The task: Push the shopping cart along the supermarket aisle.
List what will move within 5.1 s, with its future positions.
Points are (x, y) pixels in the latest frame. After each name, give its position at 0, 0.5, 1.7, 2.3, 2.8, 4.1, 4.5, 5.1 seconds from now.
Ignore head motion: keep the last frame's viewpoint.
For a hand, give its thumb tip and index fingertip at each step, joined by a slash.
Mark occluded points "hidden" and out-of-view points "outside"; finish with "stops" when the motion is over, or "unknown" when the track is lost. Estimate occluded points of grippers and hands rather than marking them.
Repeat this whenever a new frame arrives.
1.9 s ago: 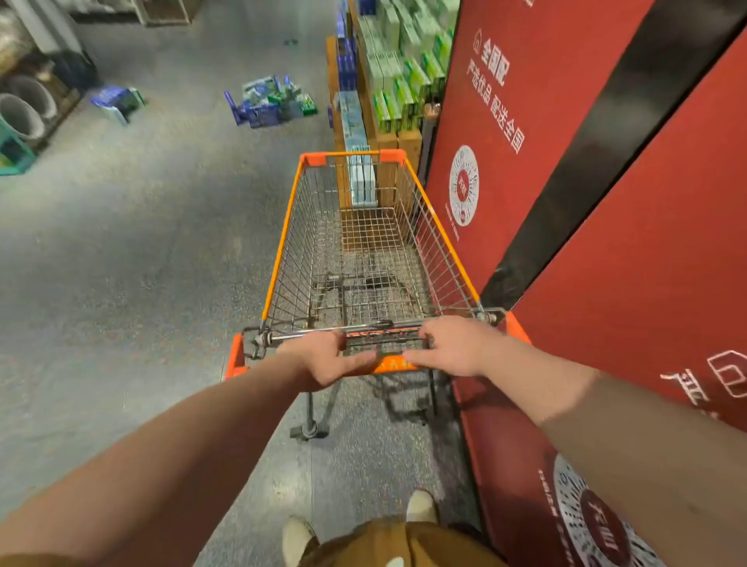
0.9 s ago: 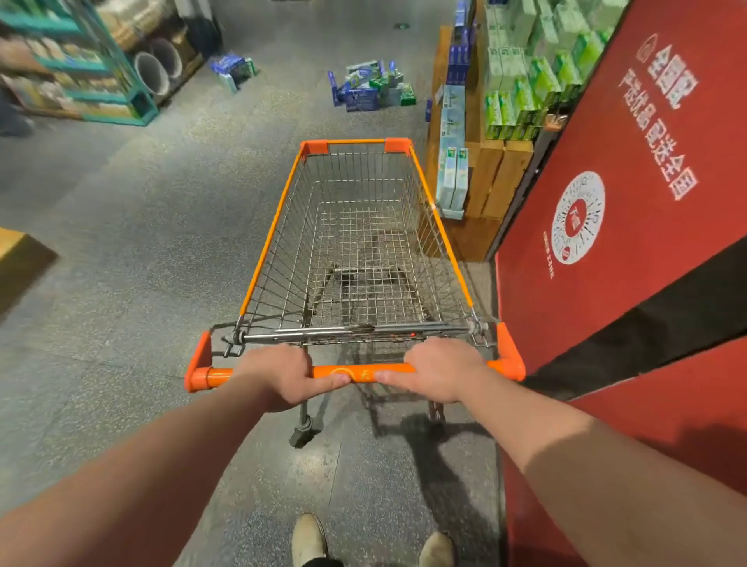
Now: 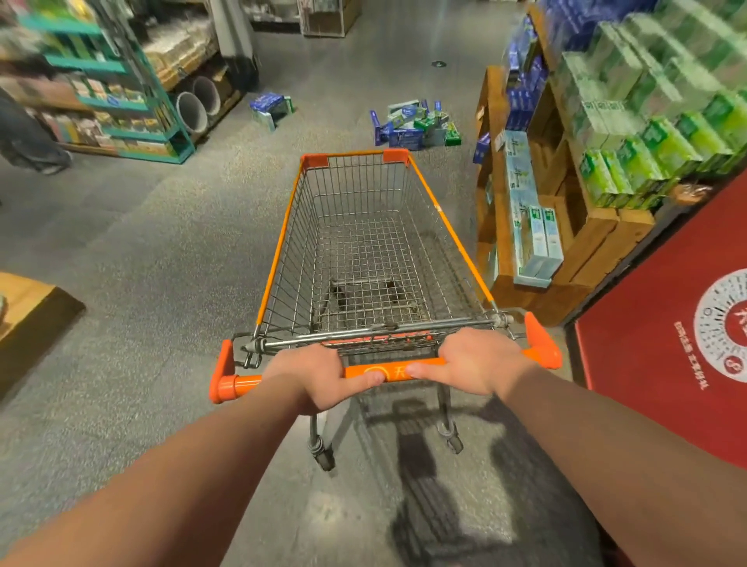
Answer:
orange-trimmed wire shopping cart: (369, 264) (335, 210) (305, 104) (307, 83) (311, 76) (302, 85) (285, 87) (285, 87)
left hand: (383, 379)/(321, 392) (312, 226)/(271, 241) (264, 51)/(244, 65) (268, 21)/(249, 33) (260, 9)/(244, 26) (253, 6)/(240, 19) outside outside/(358, 1)
right hand: (406, 373)/(457, 379) (327, 218)/(370, 232) (268, 45)/(297, 67) (272, 13)/(296, 33) (264, 5)/(286, 24) (254, 9)/(274, 29) outside/(304, 4) outside/(380, 6)

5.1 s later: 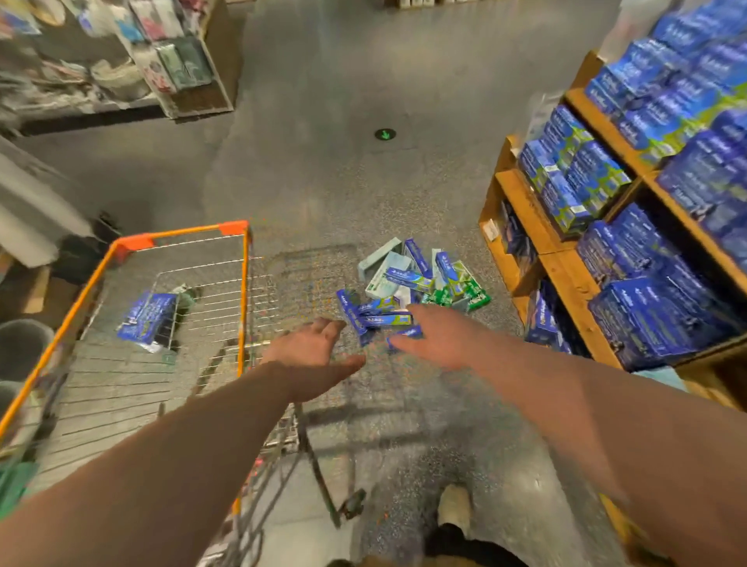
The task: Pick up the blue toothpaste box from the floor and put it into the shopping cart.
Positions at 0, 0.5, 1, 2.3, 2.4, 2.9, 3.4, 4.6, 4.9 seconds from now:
dark blue toothpaste box with yellow lettering: (353, 317) (353, 317) (353, 317) (349, 325) (352, 329) (353, 337) (350, 349) (306, 98) (220, 53)
dark blue toothpaste box with white lettering: (405, 337) (405, 337) (405, 337) (394, 340) (385, 344) (362, 345) (349, 358) (318, 104) (239, 62)
left hand: (364, 353)/(346, 320) (378, 266)/(354, 254) (359, 246)/(345, 243) (351, 337)/(343, 333) (351, 341)/(344, 336) (358, 347)/(342, 342) (357, 357)/(339, 344) (313, 126)/(297, 105) (240, 94)/(208, 66)
right hand: (389, 337)/(409, 309) (395, 257)/(404, 245) (364, 234)/(371, 225) (399, 334)/(393, 337) (389, 338)/(383, 341) (363, 346)/(356, 342) (358, 337)/(340, 332) (334, 99)/(318, 86) (254, 65)/(237, 44)

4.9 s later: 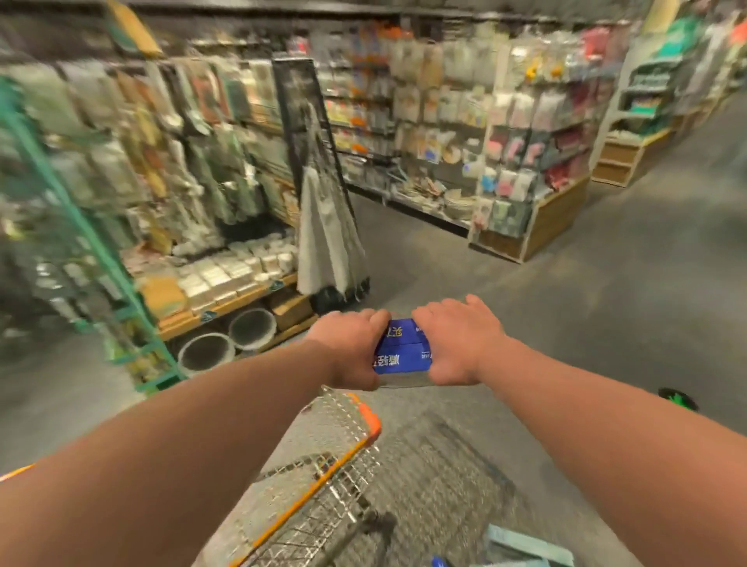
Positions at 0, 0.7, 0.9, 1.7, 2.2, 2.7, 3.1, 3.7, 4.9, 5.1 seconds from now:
dark blue toothpaste box with yellow lettering: (399, 332) (160, 430) (182, 467) (163, 547) (157, 558) (166, 564) stops
dark blue toothpaste box with white lettering: (400, 359) (143, 447) (167, 482) (148, 562) outside outside stops
left hand: (382, 380)/(383, 332) (133, 457)/(162, 417) (157, 484)/(185, 453) (145, 543)/(173, 539) outside/(177, 536) (197, 499)/(210, 460) (278, 431)/(286, 389) (507, 469)/(512, 421) outside outside
right hand: (425, 361)/(423, 335) (170, 460)/(184, 423) (192, 481)/(204, 462) outside/(188, 541) outside/(182, 542) (199, 477)/(228, 454) (284, 425)/(312, 408) (557, 480)/(584, 471) outside outside

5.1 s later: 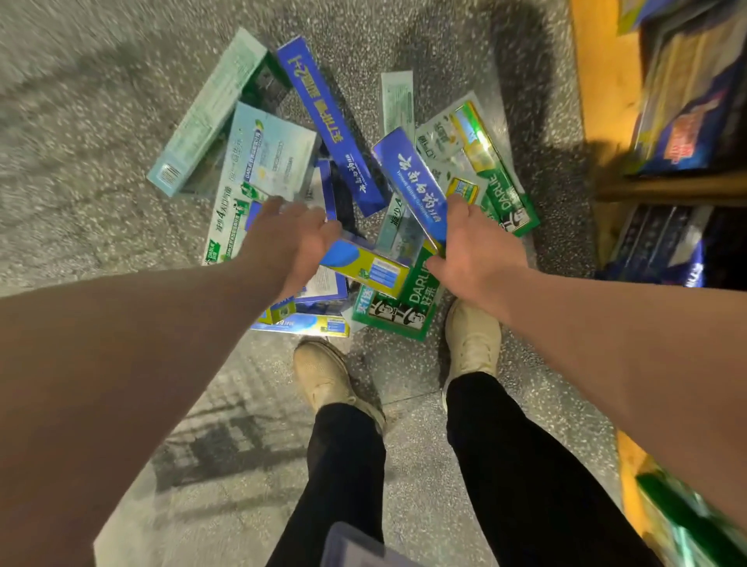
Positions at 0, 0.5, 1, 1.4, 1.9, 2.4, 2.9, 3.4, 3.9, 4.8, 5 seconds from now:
blue and lime toothpaste box: (329, 249) (417, 254) (418, 246) (413, 250) (385, 309) hidden hidden hidden hidden outside outside
blue and lime toothpaste box: (418, 196) (407, 196) (427, 212) (420, 216) (388, 239) hidden hidden hidden hidden outside outside
left hand: (295, 255)/(317, 231) (385, 257)/(400, 237) (388, 244)/(418, 163) (378, 248)/(402, 189) (316, 311)/(330, 210) unknown
right hand: (430, 256)/(451, 206) (444, 243)/(440, 174) (442, 280)/(457, 184) (432, 274)/(443, 194) (421, 334)/(415, 159) unknown

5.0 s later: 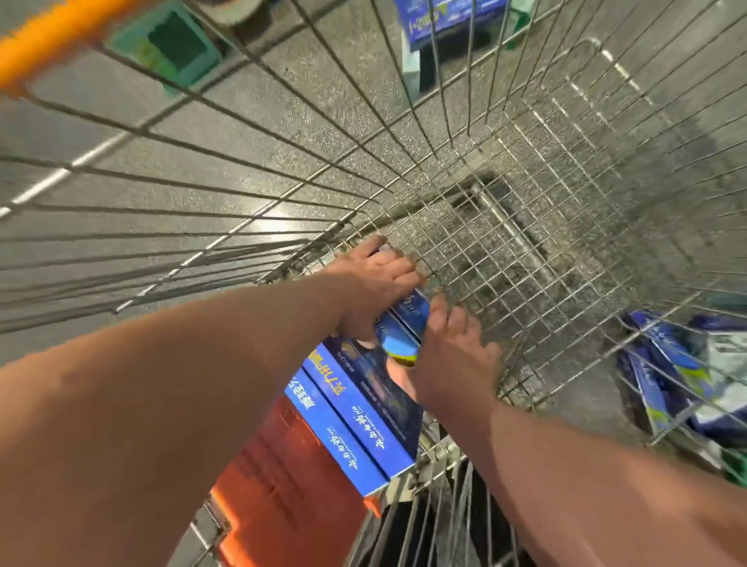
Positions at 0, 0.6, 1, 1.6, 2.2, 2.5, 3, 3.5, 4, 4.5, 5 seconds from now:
blue and lime toothpaste box: (397, 339) (405, 354) stops
blue and lime toothpaste box: (413, 313) (431, 341) stops
blue and lime toothpaste box: (673, 351) (673, 351) (673, 351) (673, 351) (673, 351) (673, 351) (673, 351) (665, 357) (641, 370) (608, 390) (604, 394)
blue and lime toothpaste box: (649, 394) (649, 394) (649, 394) (649, 394) (649, 394) (649, 394) (649, 394) (648, 386) (632, 394) (612, 380) (604, 377)
left hand: (377, 343)/(419, 272) (374, 343)/(411, 286) (495, 493)/(591, 178) unknown
right hand: (388, 356)/(443, 295) (443, 321)/(457, 307) unknown

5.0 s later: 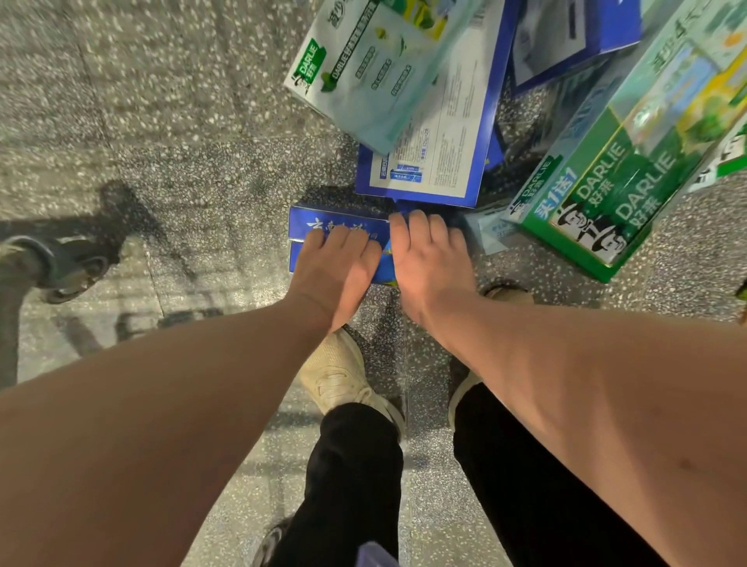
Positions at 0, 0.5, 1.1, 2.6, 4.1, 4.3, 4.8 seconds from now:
blue and lime toothpaste box: (368, 264) (373, 267) (373, 271) hidden outside outside outside
blue and lime toothpaste box: (368, 228) (377, 236) (376, 238) hidden outside outside outside
left hand: (348, 291)/(358, 255) (334, 271)/(352, 201) (340, 284)/(352, 210) unknown
right hand: (420, 294)/(400, 211) (410, 272)/(403, 206) (406, 286)/(398, 217) unknown

